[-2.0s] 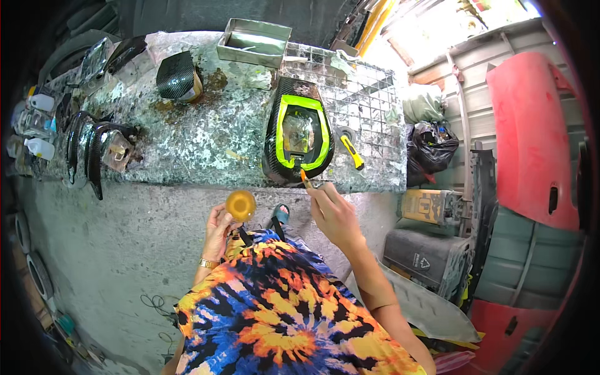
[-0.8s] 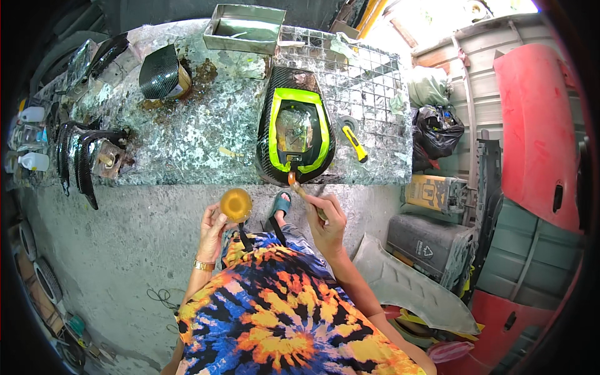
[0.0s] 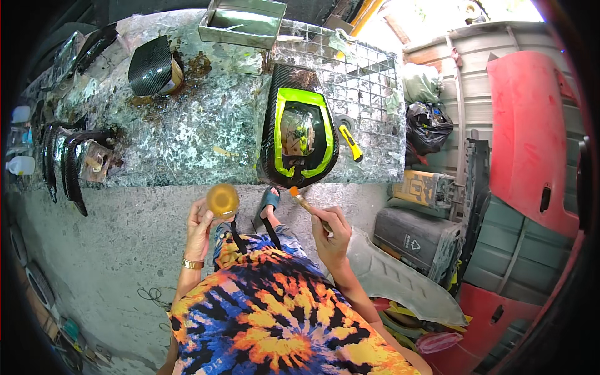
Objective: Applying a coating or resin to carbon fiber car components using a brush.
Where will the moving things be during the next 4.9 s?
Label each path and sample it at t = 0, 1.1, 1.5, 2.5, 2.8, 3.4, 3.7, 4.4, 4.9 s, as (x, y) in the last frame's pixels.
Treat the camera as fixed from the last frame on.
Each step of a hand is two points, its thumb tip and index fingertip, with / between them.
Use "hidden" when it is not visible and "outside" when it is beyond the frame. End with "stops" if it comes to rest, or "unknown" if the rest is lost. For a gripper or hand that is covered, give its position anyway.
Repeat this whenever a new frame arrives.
clear cup of amber resin: (223, 201) (218, 199) (218, 202) (232, 206) (220, 207) (200, 214) (171, 209) (120, 149) (103, 152)
small brush with orange bristles: (309, 207) (315, 191) (311, 194) (308, 202) (308, 196) (265, 218) (190, 228) (166, 117) (155, 101)
left hand: (210, 210)/(209, 199) (206, 208)/(206, 196) (206, 211)/(206, 198) (219, 217)/(216, 199) (207, 218)/(204, 200) (191, 231)/(185, 215) (164, 228)/(160, 211) (110, 163)/(113, 151) (91, 167)/(95, 157)
right hand: (315, 217)/(315, 208) (318, 195)/(318, 188) (316, 200)/(317, 195) (316, 212)/(315, 206) (317, 202)/(317, 198) (281, 216)/(278, 212) (199, 230)/(195, 224) (185, 104)/(178, 111) (156, 111)/(157, 103)

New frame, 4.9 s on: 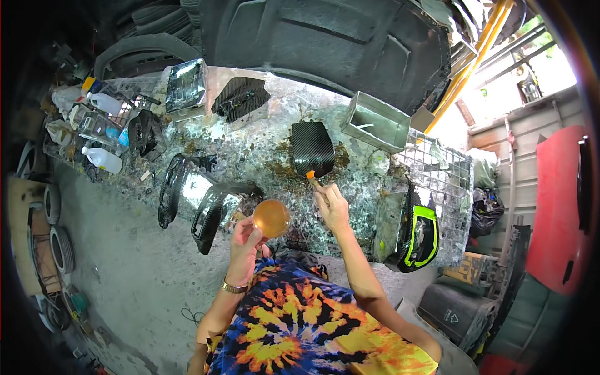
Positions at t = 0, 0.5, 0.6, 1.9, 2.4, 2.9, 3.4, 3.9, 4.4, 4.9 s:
clear cup of amber resin: (271, 218) (275, 210) (277, 204) (293, 200) (295, 193) (308, 182) (303, 194) (299, 203) (302, 201) (299, 205)
small brush with orange bristles: (318, 187) (308, 184) (306, 181) (323, 178) (336, 182) (330, 176) (343, 171) (329, 124) (333, 129) (322, 126)
left hand: (258, 229)/(256, 218) (262, 221)/(260, 209) (264, 214)/(263, 205) (280, 208)/(278, 200) (284, 201)/(281, 194) (299, 190)/(295, 183) (292, 202)/(289, 196) (289, 213)/(285, 203) (292, 212)/(287, 202) (291, 217)/(285, 207)
right hand: (317, 194)/(321, 189) (311, 196)/(313, 190) (310, 192)/(311, 186) (335, 178)/(331, 179) (338, 190)/(341, 185) (340, 174)/(338, 174) (345, 172)/(347, 169) (330, 117)/(332, 118) (338, 117)/(343, 122) (321, 116)/(326, 120)

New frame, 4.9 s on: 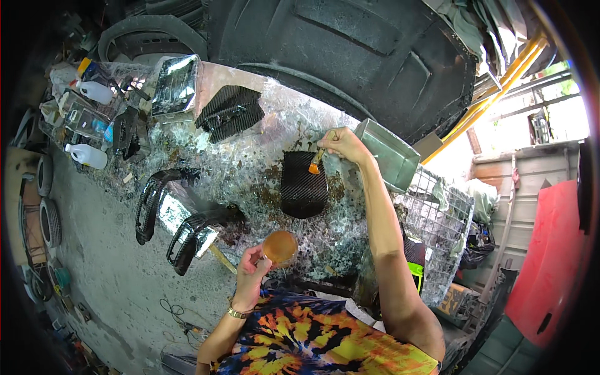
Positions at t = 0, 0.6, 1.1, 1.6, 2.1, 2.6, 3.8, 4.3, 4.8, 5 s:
clear cup of amber resin: (279, 247) (280, 208) (273, 216) (271, 228) (269, 227) (265, 232) (259, 235) (264, 233) (259, 234) (256, 235)
small brush with orange bristles: (320, 156) (304, 195) (316, 161) (316, 199) (317, 179) (316, 145) (304, 155) (297, 192) (297, 156) (305, 142)
left hand: (269, 260)/(264, 246) (268, 220)/(266, 211) (263, 229)/(260, 218) (258, 240)/(257, 228) (256, 240)/(254, 227) (253, 248)/(250, 234) (249, 251)/(245, 235) (253, 248)/(248, 232) (249, 249)/(244, 234) (247, 250)/(242, 234)
right hand: (320, 144)/(326, 149) (308, 186)/(310, 188) (322, 143)/(325, 150) (317, 203)/(319, 199) (320, 169)/(324, 173) (319, 137)/(324, 141) (308, 142)/(311, 146) (298, 203)/(303, 198) (299, 141)/(304, 146) (306, 126)/(310, 132)

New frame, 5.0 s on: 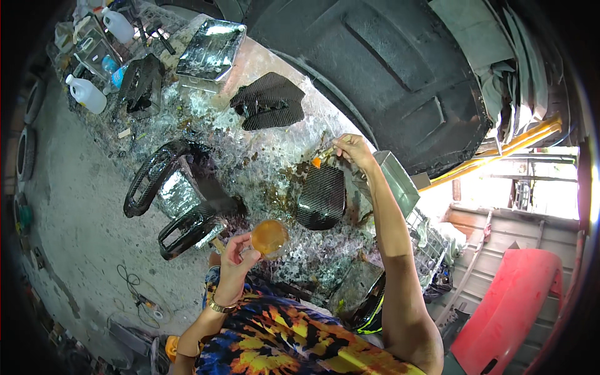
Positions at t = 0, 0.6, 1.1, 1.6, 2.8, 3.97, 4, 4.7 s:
clear cup of amber resin: (269, 238) (275, 234) (271, 237) (275, 236) (271, 250) (265, 268) (266, 269) (277, 270)
small brush with orange bristles: (327, 155) (316, 223) (341, 167) (341, 170) (361, 212) (317, 246) (316, 244) (301, 228)
left hand: (258, 253)/(253, 235) (263, 248)/(258, 229) (258, 250)/(254, 232) (262, 249)/(258, 232) (257, 262)/(255, 245) (251, 277)/(250, 259) (252, 278)/(251, 260) (261, 280)/(261, 263)
right hand: (333, 141)/(335, 147) (321, 228)/(321, 220) (351, 169)/(349, 166) (351, 172)/(348, 169) (368, 212)/(366, 208) (312, 253)/(318, 249) (311, 254)/(317, 250) (306, 238)/(305, 230)

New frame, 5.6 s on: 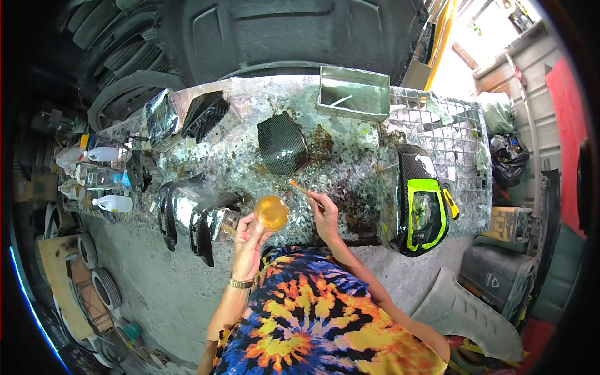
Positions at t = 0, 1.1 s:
small brush with orange bristles: (306, 192) (324, 168)
right hand: (310, 200)/(309, 194) (334, 175)/(332, 168)

